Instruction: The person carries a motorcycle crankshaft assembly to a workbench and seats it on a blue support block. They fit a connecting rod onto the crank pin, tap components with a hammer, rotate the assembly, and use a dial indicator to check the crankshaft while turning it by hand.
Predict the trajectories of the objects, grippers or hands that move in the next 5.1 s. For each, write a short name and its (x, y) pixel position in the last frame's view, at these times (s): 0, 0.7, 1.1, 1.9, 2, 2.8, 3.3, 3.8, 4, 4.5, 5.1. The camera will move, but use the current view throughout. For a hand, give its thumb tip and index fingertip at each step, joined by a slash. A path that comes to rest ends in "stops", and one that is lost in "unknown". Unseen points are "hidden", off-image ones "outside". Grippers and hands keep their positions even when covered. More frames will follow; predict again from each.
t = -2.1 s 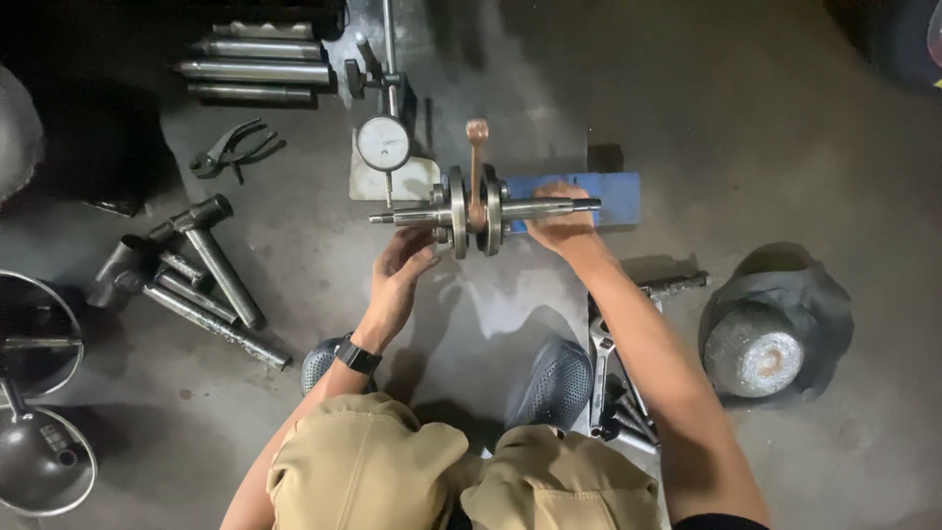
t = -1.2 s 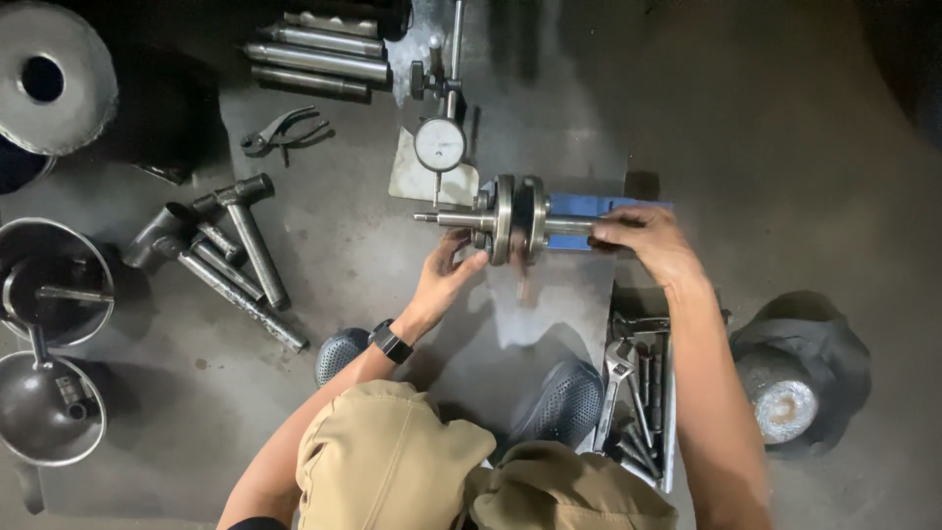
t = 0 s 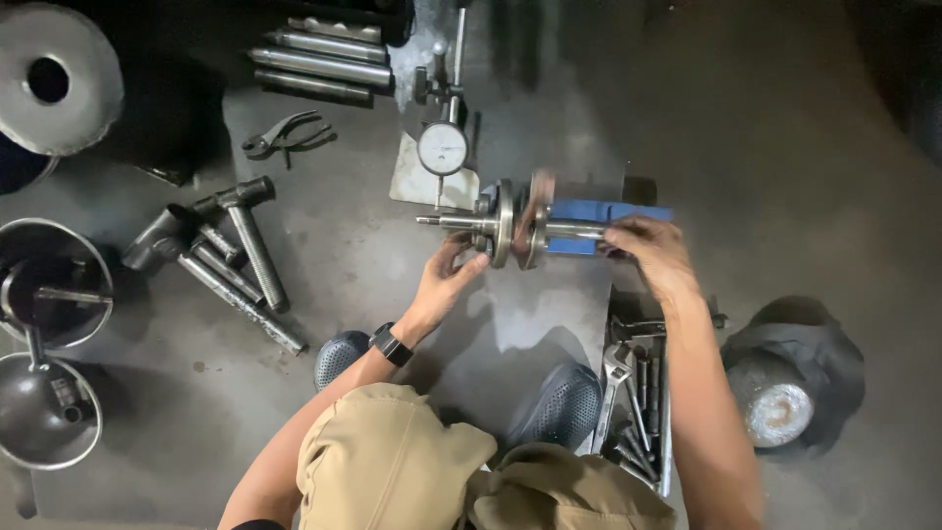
right hand: (607, 235)/(606, 231) (650, 196)/(610, 213) (612, 213)/(601, 232) (565, 239)/(569, 220) (562, 234)/(557, 213) (533, 247)/(537, 206) (515, 247)/(528, 192) (514, 242)/(525, 195) (513, 245)/(526, 194) (636, 196)/(612, 216) (604, 220)/(600, 233)

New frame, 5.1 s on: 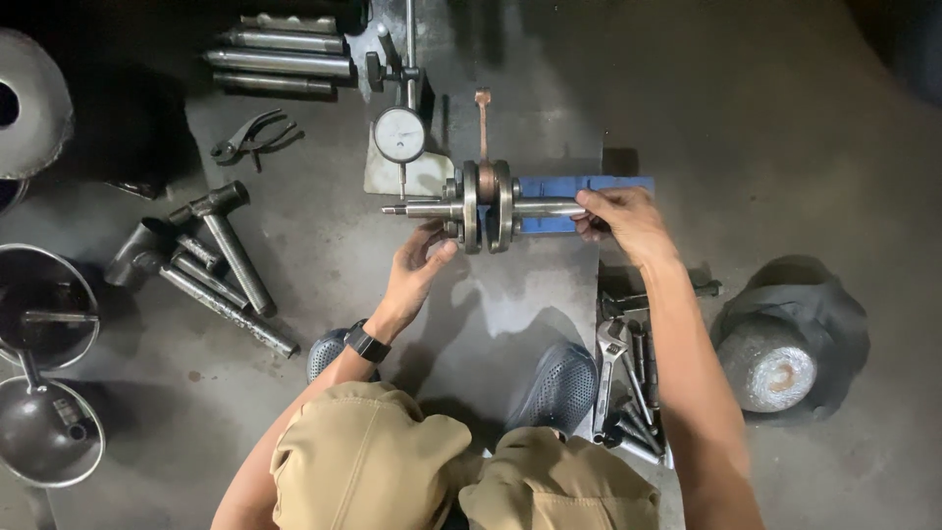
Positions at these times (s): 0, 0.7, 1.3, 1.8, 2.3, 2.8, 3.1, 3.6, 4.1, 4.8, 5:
crankshaft assembly with connecting rod: (487, 206) (491, 207) (490, 209) (489, 209) (488, 208) (490, 208) (489, 209) (489, 208) (500, 210) (518, 231) (518, 231)
long thick pointed steel rod: (280, 63) (280, 63) (280, 63) (280, 63) (280, 63) (280, 63) (280, 63) (280, 63) (280, 63) (272, 86) (264, 73)
shorter stepped steel rod: (283, 41) (283, 41) (283, 41) (283, 41) (283, 41) (283, 41) (283, 41) (283, 41) (283, 41) (270, 62) (272, 51)
left hand: (452, 249)/(448, 222) (453, 251)/(449, 222) (452, 253)/(448, 227) (453, 251)/(445, 224) (453, 249)/(446, 222) (451, 248)/(446, 223) (449, 247)/(448, 223) (447, 257)/(446, 223) (448, 260)/(448, 223) (367, 110)/(375, 75) (359, 98)/(358, 63)
right hand: (580, 195)/(578, 210) (576, 201)/(574, 216) (574, 222)/(577, 201) (587, 193)/(580, 210) (590, 191)/(580, 211) (584, 201)/(578, 197) (580, 214)/(578, 205) (561, 209)/(546, 185) (556, 211)/(562, 215) (664, 213)/(657, 218) (663, 212)/(652, 217)

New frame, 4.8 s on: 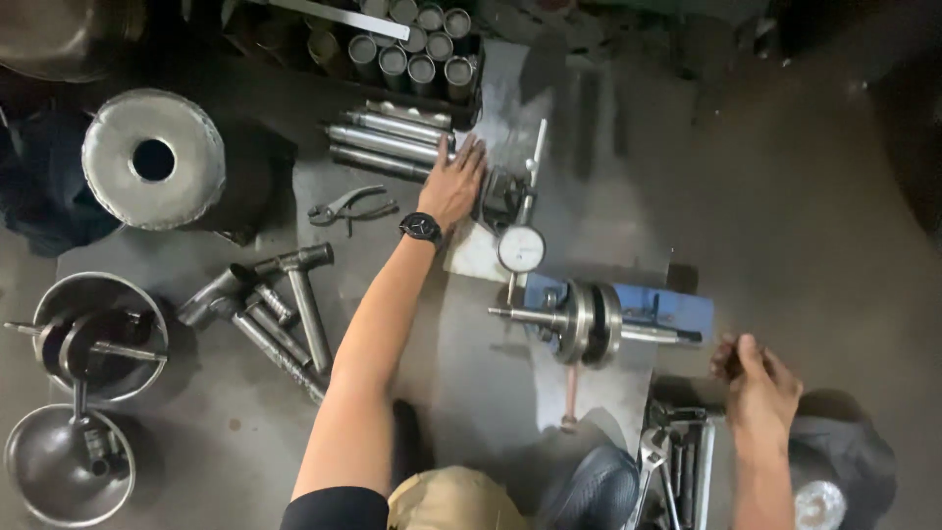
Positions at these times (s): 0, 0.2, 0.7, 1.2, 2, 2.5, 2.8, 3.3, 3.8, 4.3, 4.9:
left hand: (464, 179)/(479, 150) (458, 166)/(465, 136) (503, 223)/(500, 152) (505, 213)/(497, 152) (500, 221)/(493, 153) (483, 217)/(479, 215) (483, 205)/(501, 215) (533, 204)/(533, 218) (536, 207)/(534, 222) (526, 207)/(537, 214) (487, 214)/(502, 214)
right hand: (745, 340)/(733, 341) (744, 338)/(730, 340) (735, 339)/(712, 339) (721, 333)/(698, 336) (682, 353)/(680, 342) (700, 328)/(674, 329) (679, 340)/(674, 334) (701, 335)/(677, 327) (701, 331)/(678, 339) (685, 336)/(679, 342) (705, 332)/(681, 339)

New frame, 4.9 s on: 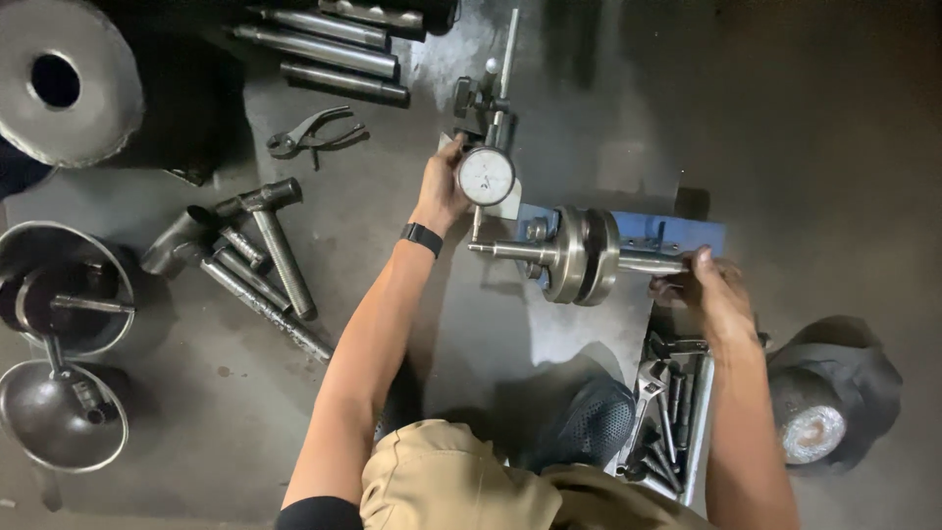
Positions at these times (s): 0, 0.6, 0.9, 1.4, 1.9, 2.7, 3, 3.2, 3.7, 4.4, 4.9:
dial indicator on stand: (486, 165) (464, 163) (468, 170) (476, 173) (478, 173) (475, 171) (474, 157) stops
left hand: (457, 137)/(474, 136) (435, 149)/(428, 84) (443, 137)/(444, 79) (465, 140)/(452, 76) (470, 143)/(452, 77) (463, 142)/(445, 77) (479, 258)/(463, 214) (496, 284)/(490, 234) (470, 222)/(474, 185) (528, 291)/(511, 236) (527, 289)/(514, 236)
right hand: (697, 250)/(671, 259) (650, 277)/(652, 244) (695, 268)/(655, 263) (661, 282)/(663, 267) (679, 261)/(663, 279) (673, 261)/(660, 275) (666, 271)/(665, 254) (676, 256)/(663, 248) (662, 265)/(661, 250) (670, 251)/(655, 259) (655, 273)/(659, 247)

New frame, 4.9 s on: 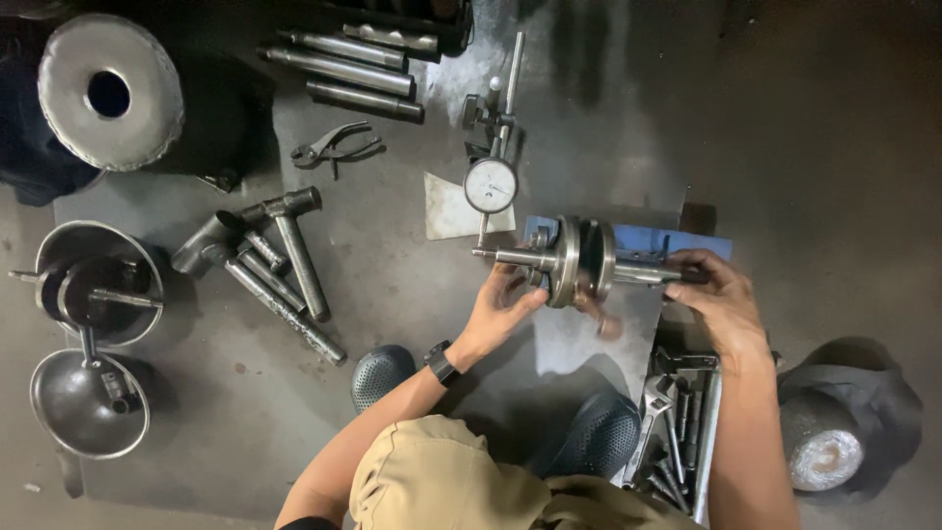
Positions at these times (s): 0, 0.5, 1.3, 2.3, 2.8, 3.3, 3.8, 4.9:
crankshaft assembly with connecting rod: (583, 264) (582, 263) (583, 262) (609, 325) (702, 346) (844, 418) outside (596, 289)
left hand: (541, 298)/(529, 249) (542, 297)/(529, 247) (541, 295)/(528, 249) (537, 296)/(550, 273) (720, 252)/(720, 269) (847, 404)/(832, 348) (742, 343)/(721, 315) (523, 291)/(524, 267)
right hand: (667, 288)/(672, 262) (694, 256)/(672, 271) (668, 285)/(670, 262) (728, 361)/(722, 347) (823, 399)/(724, 246) (852, 442)/(869, 438) outside (677, 331)/(680, 287)

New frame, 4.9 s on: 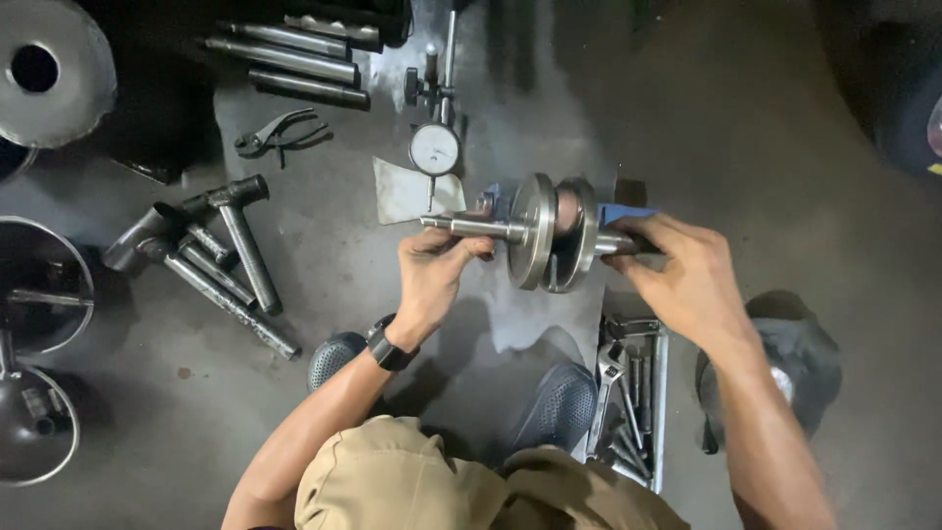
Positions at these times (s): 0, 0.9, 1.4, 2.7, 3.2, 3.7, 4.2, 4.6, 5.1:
crankshaft assembly with connecting rod: (552, 233) (514, 236) stops
left hand: (488, 243)/(487, 222) (463, 248)/(464, 238) (483, 267)/(475, 244) (481, 265)/(473, 239) (481, 266)/(473, 244) (480, 267)/(472, 244) (481, 269)/(472, 246) (480, 269)/(474, 242) (479, 270)/(467, 239)
right hand: (622, 260)/(621, 221) (565, 254)/(569, 222) (596, 238)/(593, 247) (592, 260)/(594, 242) (606, 234)/(595, 249) (595, 257)/(595, 244) (606, 238)/(599, 248) (591, 262)/(592, 240) (598, 247)/(594, 245)

